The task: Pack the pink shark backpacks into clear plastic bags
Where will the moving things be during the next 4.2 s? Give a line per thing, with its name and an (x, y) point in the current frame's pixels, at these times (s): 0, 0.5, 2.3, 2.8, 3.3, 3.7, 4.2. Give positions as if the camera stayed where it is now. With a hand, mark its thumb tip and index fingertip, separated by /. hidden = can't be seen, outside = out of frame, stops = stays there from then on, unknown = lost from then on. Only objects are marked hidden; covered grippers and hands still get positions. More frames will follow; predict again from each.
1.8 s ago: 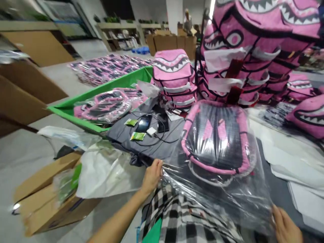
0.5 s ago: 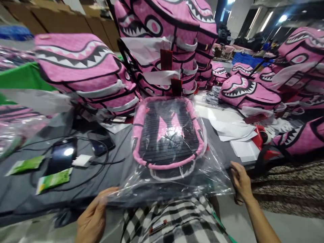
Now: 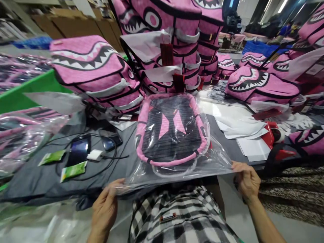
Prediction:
clear plastic bag: (172, 144) (174, 141) (172, 133) (172, 133) (172, 139) stops
left hand: (115, 186)/(119, 188) (142, 181)/(132, 166) unknown
right hand: (244, 168)/(236, 171) (234, 153)/(230, 155) (293, 151)/(288, 153) (286, 148)/(290, 153) (275, 162)/(277, 174) (189, 166)/(198, 166) (186, 161)/(192, 154)

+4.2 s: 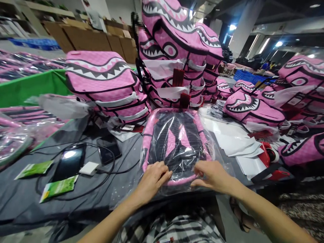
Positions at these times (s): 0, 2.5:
right hand: (192, 178)/(198, 170) (252, 167)/(254, 179)

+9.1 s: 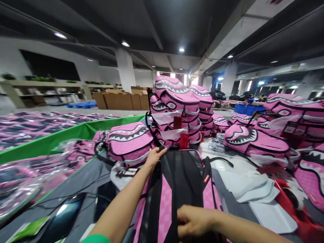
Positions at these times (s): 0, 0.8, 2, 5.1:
pink shark backpack: (180, 196) (177, 188) (178, 192) (178, 193)
left hand: (169, 147)/(165, 153) (200, 167)/(203, 168) (184, 211)/(183, 220) (182, 173)/(177, 164)
right hand: (175, 239)/outside (197, 170)/(199, 168) (184, 159)/(183, 150) (182, 155)/(182, 150)

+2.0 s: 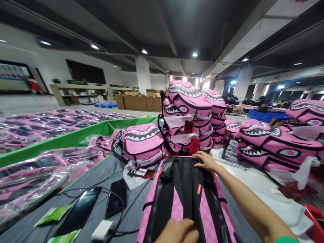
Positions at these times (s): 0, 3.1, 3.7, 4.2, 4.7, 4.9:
pink shark backpack: (186, 201) (185, 201) (182, 199) (180, 198) (180, 196) (182, 201)
left hand: (193, 225)/(190, 235) (191, 180)/(186, 169) unknown

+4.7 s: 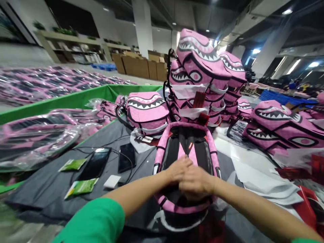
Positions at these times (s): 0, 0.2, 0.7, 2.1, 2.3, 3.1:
pink shark backpack: (186, 165) (186, 168) (185, 186) (188, 164) (187, 164) (188, 176)
clear plastic bag: hidden hidden hidden hidden (230, 141) (236, 159)
right hand: (183, 187)/(181, 185) (179, 202)/(176, 198) (186, 177)/(183, 169) (224, 141)/(226, 142) (235, 134)/(235, 136) (204, 153)/(205, 160)

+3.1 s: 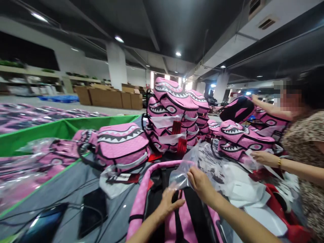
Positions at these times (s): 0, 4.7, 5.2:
pink shark backpack: (175, 206) hidden (176, 192)
clear plastic bag: (213, 172) hidden (177, 187)

